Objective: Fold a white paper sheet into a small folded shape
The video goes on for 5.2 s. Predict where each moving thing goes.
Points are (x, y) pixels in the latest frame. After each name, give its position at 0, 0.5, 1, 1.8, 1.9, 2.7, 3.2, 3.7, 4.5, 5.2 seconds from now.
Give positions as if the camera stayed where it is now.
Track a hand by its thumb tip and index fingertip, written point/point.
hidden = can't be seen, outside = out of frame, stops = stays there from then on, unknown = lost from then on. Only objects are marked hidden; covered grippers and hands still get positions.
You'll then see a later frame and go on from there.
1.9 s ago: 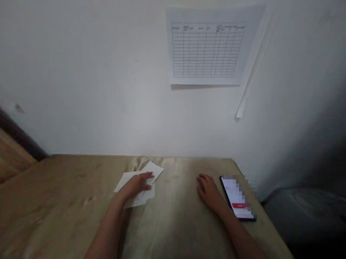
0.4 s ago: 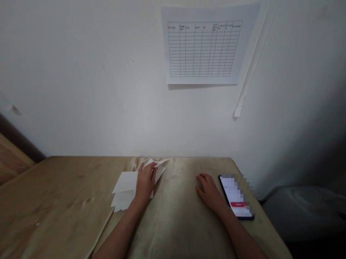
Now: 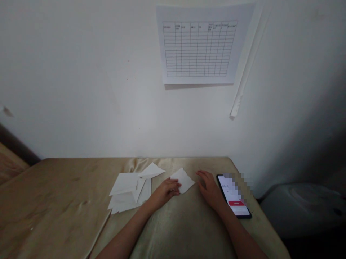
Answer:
white paper sheet: (182, 181) (185, 190) (189, 190) (188, 190) (188, 190) (186, 190) (188, 189) stops
left hand: (180, 193)/(180, 195) (183, 196)/(185, 190) (186, 195)/(191, 182) (181, 185)/(181, 173) (180, 184)/(179, 172) (182, 187)/(185, 178) (181, 189)/(183, 180) (183, 206)/(184, 193) (180, 188)/(184, 181) (181, 194)/(185, 189)
right hand: (200, 182)/(196, 173) (194, 192)/(187, 182) (196, 188)/(191, 182) (197, 183)/(196, 173) (199, 182)/(198, 173) (192, 189)/(185, 180) (198, 187)/(194, 177) (196, 189)/(192, 188) (197, 185)/(195, 185) (198, 184)/(194, 185)

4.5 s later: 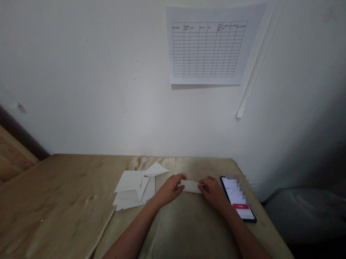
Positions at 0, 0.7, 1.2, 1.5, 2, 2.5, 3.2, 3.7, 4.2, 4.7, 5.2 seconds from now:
left hand: (183, 188)/(187, 181) (184, 194)/(188, 189) (184, 193)/(188, 188) (184, 193)/(188, 188) (184, 193)/(188, 188) (185, 192)/(188, 188) (184, 192)/(187, 189) (185, 191)/(186, 189) (184, 193)/(187, 189) (186, 190)/(186, 188) (189, 193)/(186, 186)
right hand: (200, 186)/(198, 185) (201, 184)/(197, 185) (201, 184)/(197, 185) (200, 184)/(197, 185) (199, 186)/(196, 184) (198, 187)/(198, 184) (201, 186)/(200, 184) (196, 189)/(193, 186) (196, 189)/(193, 185) (196, 190)/(194, 185) (193, 191)/(194, 184)

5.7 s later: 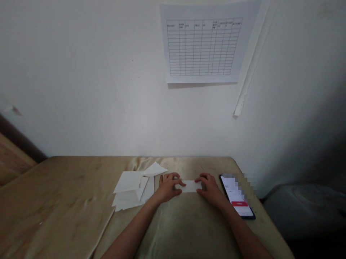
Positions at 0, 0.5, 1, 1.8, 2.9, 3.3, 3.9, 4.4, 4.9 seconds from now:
left hand: (180, 193)/(184, 186) (179, 193)/(184, 186) (180, 193)/(185, 186) (188, 190)/(185, 181) (180, 191)/(185, 181) (184, 190)/(185, 182) (189, 190)/(185, 181) (186, 190)/(185, 181) (180, 191)/(185, 182)
right hand: (200, 191)/(196, 182) (204, 192)/(196, 183) (206, 189)/(196, 181) (194, 188)/(195, 179) (203, 189)/(196, 179) (198, 186)/(196, 180) (193, 188)/(196, 179) (197, 188)/(197, 179) (203, 188)/(199, 179)

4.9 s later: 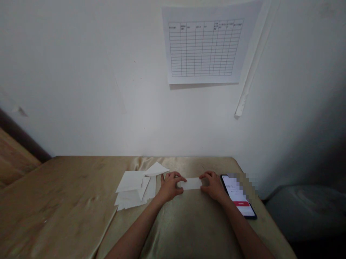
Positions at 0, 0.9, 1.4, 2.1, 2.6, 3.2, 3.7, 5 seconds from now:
white paper sheet: (191, 183) (191, 184) (190, 183) (190, 183) (190, 183) (190, 183) (190, 184) (192, 192)
left hand: (181, 191)/(186, 182) (181, 188)/(185, 182) (183, 191)/(184, 177) (183, 191)/(184, 178) (183, 191)/(184, 179) (183, 189)/(182, 186) (180, 178)/(183, 183) (182, 194)/(191, 189)
right hand: (204, 188)/(200, 179) (202, 184)/(201, 179) (201, 186)/(200, 177) (201, 186)/(199, 176) (201, 186)/(199, 177) (201, 186)/(198, 176) (201, 183)/(200, 183) (200, 194)/(196, 186)

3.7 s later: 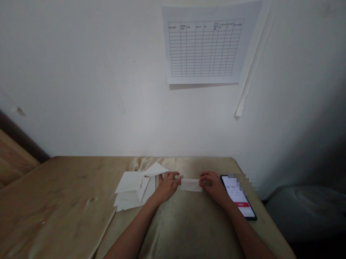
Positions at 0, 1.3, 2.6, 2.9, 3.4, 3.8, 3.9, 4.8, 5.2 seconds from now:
white paper sheet: (190, 185) (192, 192) (189, 187) (189, 187) (189, 185) (189, 183) (190, 185) stops
left hand: (180, 179)/(183, 184) (183, 194)/(192, 190) (187, 205)/(189, 185) (186, 203)/(189, 187) (186, 196)/(187, 190) (186, 191)/(187, 186) stops
right hand: (201, 184)/(200, 183) (201, 195)/(196, 187) (199, 193)/(193, 188) (197, 197)/(192, 189) (196, 196)/(193, 192) (199, 185)/(197, 186) (199, 185)/(198, 186) (199, 186)/(199, 186) (199, 185)/(200, 184)

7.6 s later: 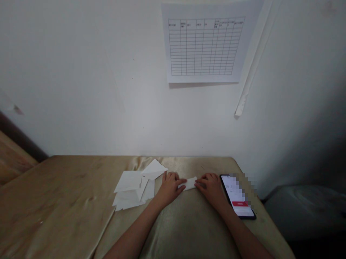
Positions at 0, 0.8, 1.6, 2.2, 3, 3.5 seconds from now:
left hand: (184, 187)/(187, 180) (184, 186)/(187, 181) (186, 187)/(186, 182) (190, 189)/(186, 181) (180, 192)/(184, 183) (177, 193)/(183, 183)

